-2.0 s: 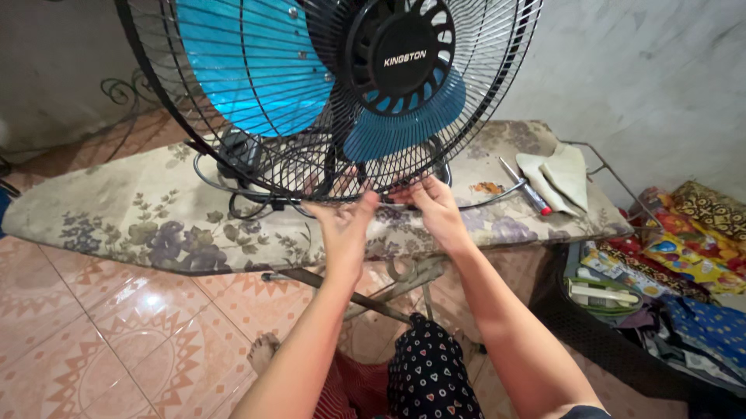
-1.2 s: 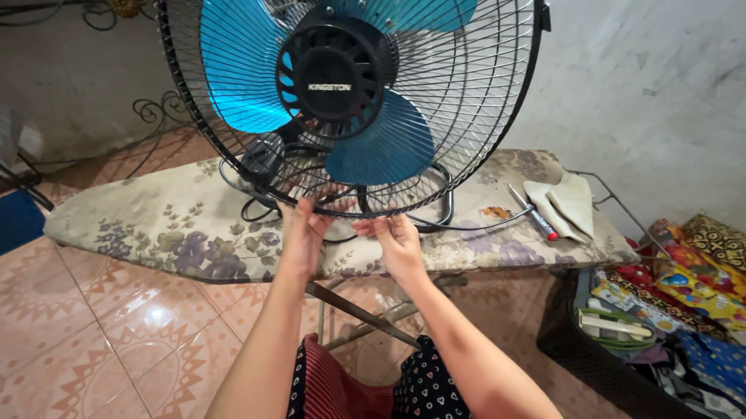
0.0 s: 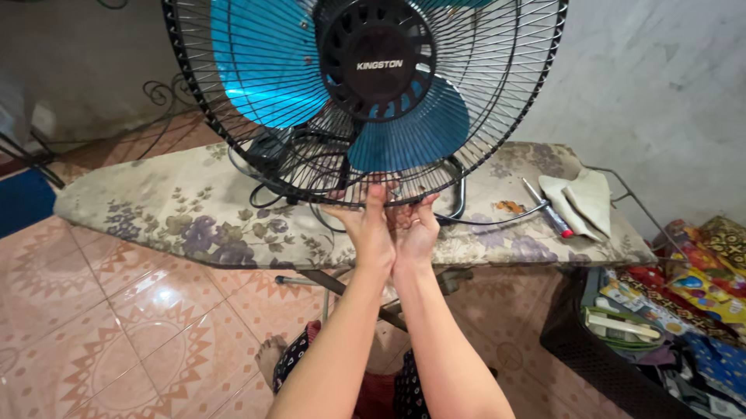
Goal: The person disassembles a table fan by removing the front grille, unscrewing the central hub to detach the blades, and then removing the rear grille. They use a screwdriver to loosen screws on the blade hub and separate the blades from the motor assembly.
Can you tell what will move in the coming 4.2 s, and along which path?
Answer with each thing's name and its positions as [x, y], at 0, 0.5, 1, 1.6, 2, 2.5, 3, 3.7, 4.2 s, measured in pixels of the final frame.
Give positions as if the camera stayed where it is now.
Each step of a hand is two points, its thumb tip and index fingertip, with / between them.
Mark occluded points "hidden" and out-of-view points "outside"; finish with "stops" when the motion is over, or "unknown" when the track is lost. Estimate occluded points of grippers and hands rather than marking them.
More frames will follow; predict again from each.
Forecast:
black wire front fan grille: [379, 63] [392, 52] [387, 82] [370, 95] [364, 91] [373, 86] [419, 89] [445, 91] [463, 81]
left hand: [377, 188]/[323, 188] [381, 181]/[328, 180] [527, 235]/[509, 218] outside outside outside outside outside [249, 127]/[255, 122]
right hand: [428, 195]/[405, 193] [447, 188]/[422, 212] [576, 85]/[536, 118] outside/[571, 34] [566, 9]/[585, 40] outside/[598, 31] outside outside [316, 102]/[317, 51]

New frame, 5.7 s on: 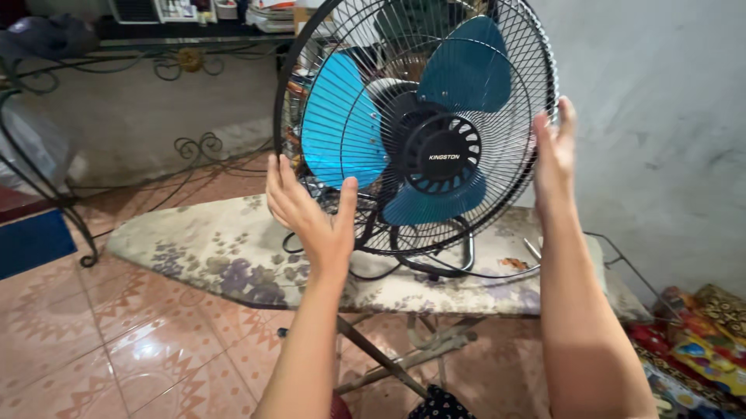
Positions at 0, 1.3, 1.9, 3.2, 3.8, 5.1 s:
black wire front fan grille: [443, 155] [452, 145] [278, 215] [185, 241] stops
clear screwdriver with red cap: [533, 250] [533, 250] [533, 250] [533, 250] [550, 274] [500, 225]
left hand: [352, 179]/[283, 157] [381, 176]/[303, 155] [175, 245]/[151, 233] [211, 308]/[209, 311] [362, 244]/[343, 232] [393, 251]/[397, 257]
right hand: [537, 105]/[563, 88] [528, 137]/[554, 102] [405, 189]/[503, 102] [309, 286]/[302, 269] [551, 295]/[558, 286] [519, 242]/[532, 225]

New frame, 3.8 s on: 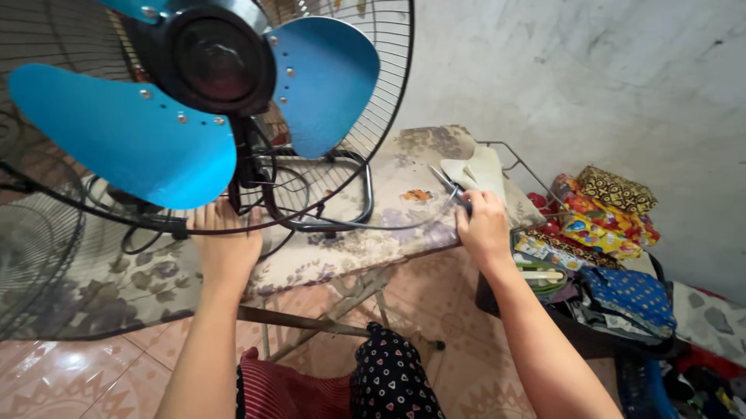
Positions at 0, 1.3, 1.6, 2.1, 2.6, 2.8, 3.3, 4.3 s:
blue three-blade fan propeller: [216, 58] [216, 58] [236, 60] [269, 56] [240, 53] [261, 53] [282, 64] [257, 62]
clear screwdriver with red cap: [452, 190] [350, 166] [319, 136] [323, 122] [334, 120] [368, 117] [385, 113] [417, 194]
left hand: [254, 207]/[224, 199] [272, 216]/[282, 220] [267, 171]/[263, 155] [324, 165]/[325, 152] [280, 133]/[227, 126] [301, 124]/[272, 131] [326, 125]/[308, 135] [279, 192]/[239, 173]
right hand: [460, 207]/[464, 196] [403, 172]/[413, 150] [392, 145]/[397, 124] [395, 127]/[395, 107] [397, 124]/[402, 107] [414, 121]/[435, 109] [427, 121]/[451, 117] [425, 197]/[439, 198]

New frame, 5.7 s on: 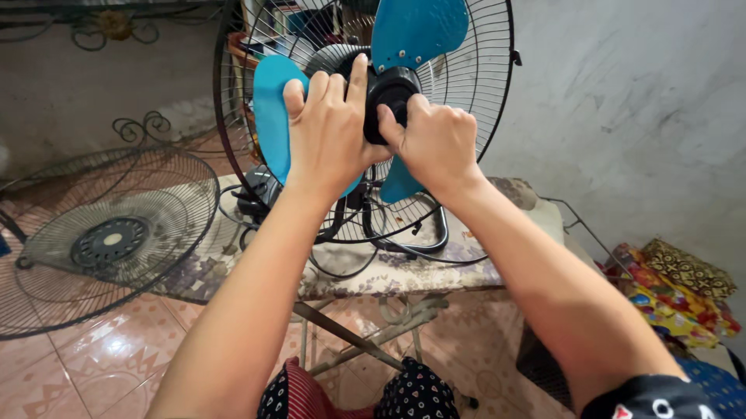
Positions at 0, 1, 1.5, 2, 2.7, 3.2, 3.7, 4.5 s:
left hand: [386, 147]/[358, 56] [396, 150]/[350, 64] [398, 156]/[349, 62] [396, 150]/[350, 58] [397, 152]/[357, 61] [401, 153]/[359, 58] stops
right hand: [379, 114]/[414, 126] [391, 140]/[437, 110] [405, 149]/[429, 117] [381, 129]/[415, 93] [386, 126]/[423, 122] [396, 99]/[421, 127] [396, 117]/[431, 111] [395, 126]/[426, 105]

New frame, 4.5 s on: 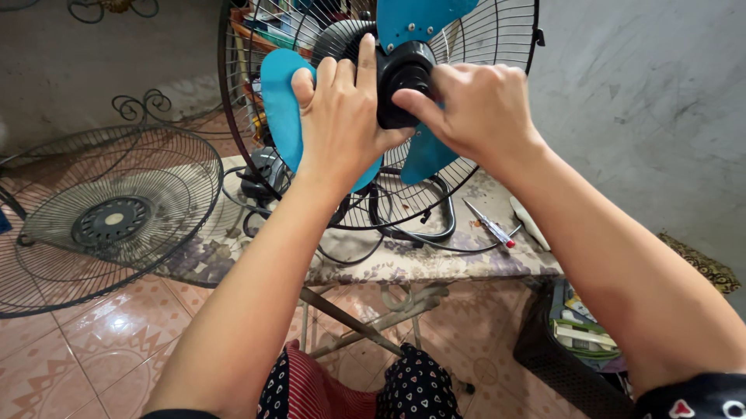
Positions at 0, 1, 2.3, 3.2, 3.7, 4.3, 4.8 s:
round black hub nut: [413, 90] [412, 88] [415, 88] [412, 86] [414, 91] [492, 93] [515, 213]
left hand: [408, 139]/[364, 36] [405, 137]/[355, 37] [407, 138]/[354, 40] [408, 136]/[352, 40] [408, 130]/[351, 40] [418, 142]/[375, 65] [443, 257]/[444, 237]
right hand: [400, 104]/[434, 83] [415, 84]/[447, 91] [400, 112]/[437, 88] [403, 116]/[429, 80] [403, 126]/[420, 87] [482, 97]/[489, 73] [503, 218]/[521, 212]

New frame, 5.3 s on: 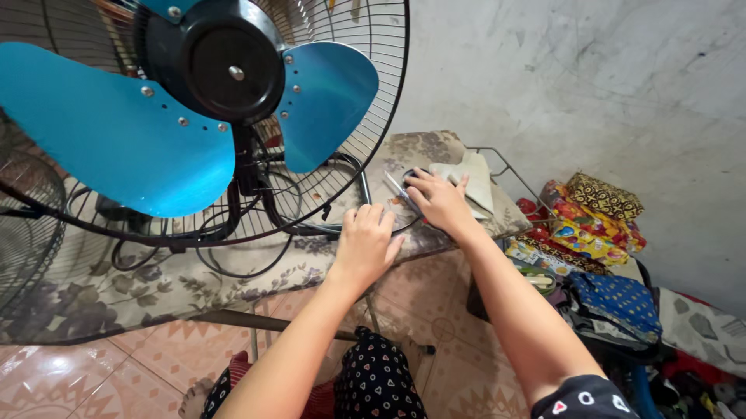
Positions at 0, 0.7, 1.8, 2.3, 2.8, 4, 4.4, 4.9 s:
blue three-blade fan propeller: [227, 66] [227, 66] [227, 66] [227, 66] [227, 66] [334, 151] [397, 234] [484, 188]
off-white cloth: [469, 180] [466, 203] [568, 228] [488, 204] [533, 235] [533, 235] [533, 235] hidden
left hand: [404, 240]/[391, 224] [428, 240]/[415, 199] [550, 220]/[550, 215] [463, 223]/[465, 209] [295, 176]/[265, 152] [327, 195]/[269, 128] [335, 270]/[272, 223] [350, 271]/[337, 253]
right hand: [416, 186]/[413, 172] [497, 189]/[498, 177] [570, 212]/[576, 203] [484, 204]/[488, 192] [384, 128]/[401, 96] [354, 152]/[371, 82] [414, 229]/[431, 195] [500, 186]/[510, 184]

